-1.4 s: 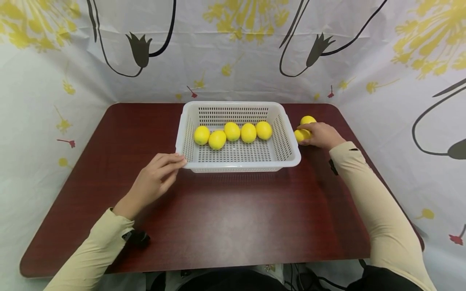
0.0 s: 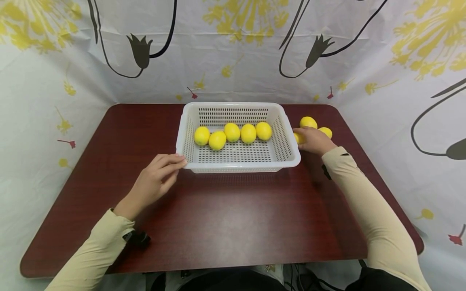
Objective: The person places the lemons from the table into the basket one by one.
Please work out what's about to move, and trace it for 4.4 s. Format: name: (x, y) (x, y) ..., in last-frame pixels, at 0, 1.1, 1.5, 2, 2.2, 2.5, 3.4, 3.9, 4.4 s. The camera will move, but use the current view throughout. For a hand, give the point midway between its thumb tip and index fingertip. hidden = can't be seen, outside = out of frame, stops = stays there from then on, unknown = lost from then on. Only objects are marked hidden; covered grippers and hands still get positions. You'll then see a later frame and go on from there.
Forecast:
yellow lemon: (299, 137) (301, 134) (304, 126) (307, 112) (306, 109) (300, 107) (268, 107) (249, 115) (242, 121)
right hand: (297, 139) (302, 135) (306, 126) (308, 112) (307, 109) (301, 108) (268, 110) (250, 117) (243, 124)

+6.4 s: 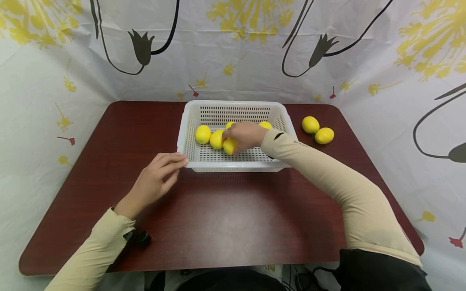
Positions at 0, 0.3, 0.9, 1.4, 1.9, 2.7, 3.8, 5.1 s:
right hand: (233, 150) (233, 151) (234, 152) (235, 150) (236, 129) (272, 108) (322, 122) (323, 139)

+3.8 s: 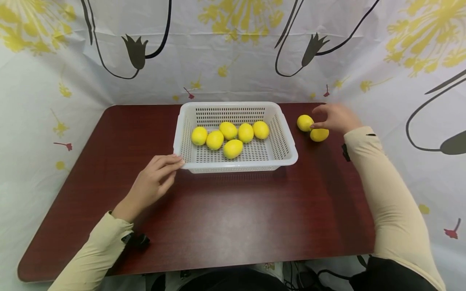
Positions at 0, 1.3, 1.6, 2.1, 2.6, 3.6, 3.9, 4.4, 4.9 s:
yellow lemon: (319, 134) (318, 135) (317, 135) (317, 135) (320, 130) (317, 105) (304, 103) (277, 107) (257, 122)
right hand: (316, 120) (317, 137) (318, 136) (318, 137) (320, 131) (317, 107) (304, 105) (277, 110) (258, 127)

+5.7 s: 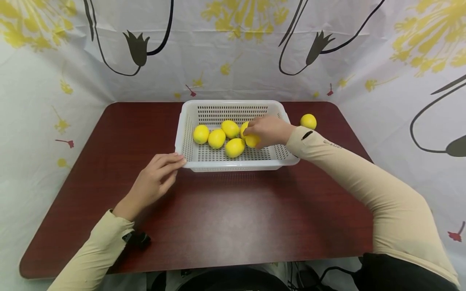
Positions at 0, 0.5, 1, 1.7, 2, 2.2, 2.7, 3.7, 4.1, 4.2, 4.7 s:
yellow lemon: (253, 140) (251, 143) (244, 143) (240, 149) (240, 149) (240, 149) (240, 150) (246, 150) stops
right hand: (255, 143) (253, 148) (246, 148) (242, 152) (242, 152) (241, 152) (241, 152) (255, 118) (272, 106) (280, 102) (303, 102)

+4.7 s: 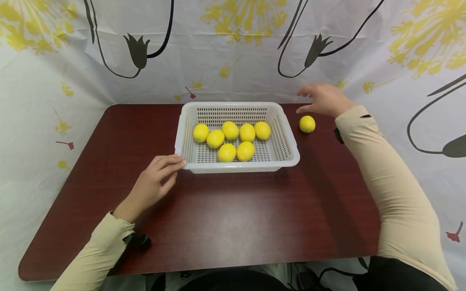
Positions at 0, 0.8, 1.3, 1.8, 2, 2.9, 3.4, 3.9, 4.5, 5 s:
yellow lemon: (307, 124) (307, 124) (306, 125) (305, 124) (305, 125) (307, 127) (307, 126) (320, 102) (318, 98) (294, 96)
right hand: (301, 104) (306, 125) (304, 128) (304, 127) (305, 127) (308, 128) (309, 127) (321, 103) (319, 98) (295, 97)

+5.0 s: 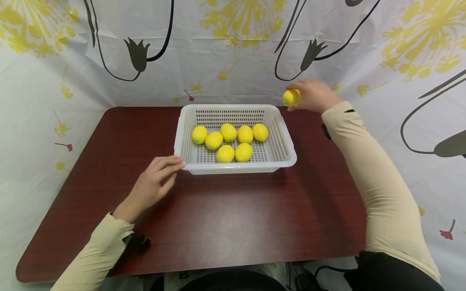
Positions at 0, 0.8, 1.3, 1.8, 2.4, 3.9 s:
yellow lemon: (291, 98) (269, 101) (250, 107) (242, 119) (237, 128) hidden
right hand: (292, 99) (270, 104) (253, 111) (243, 122) (239, 131) unknown

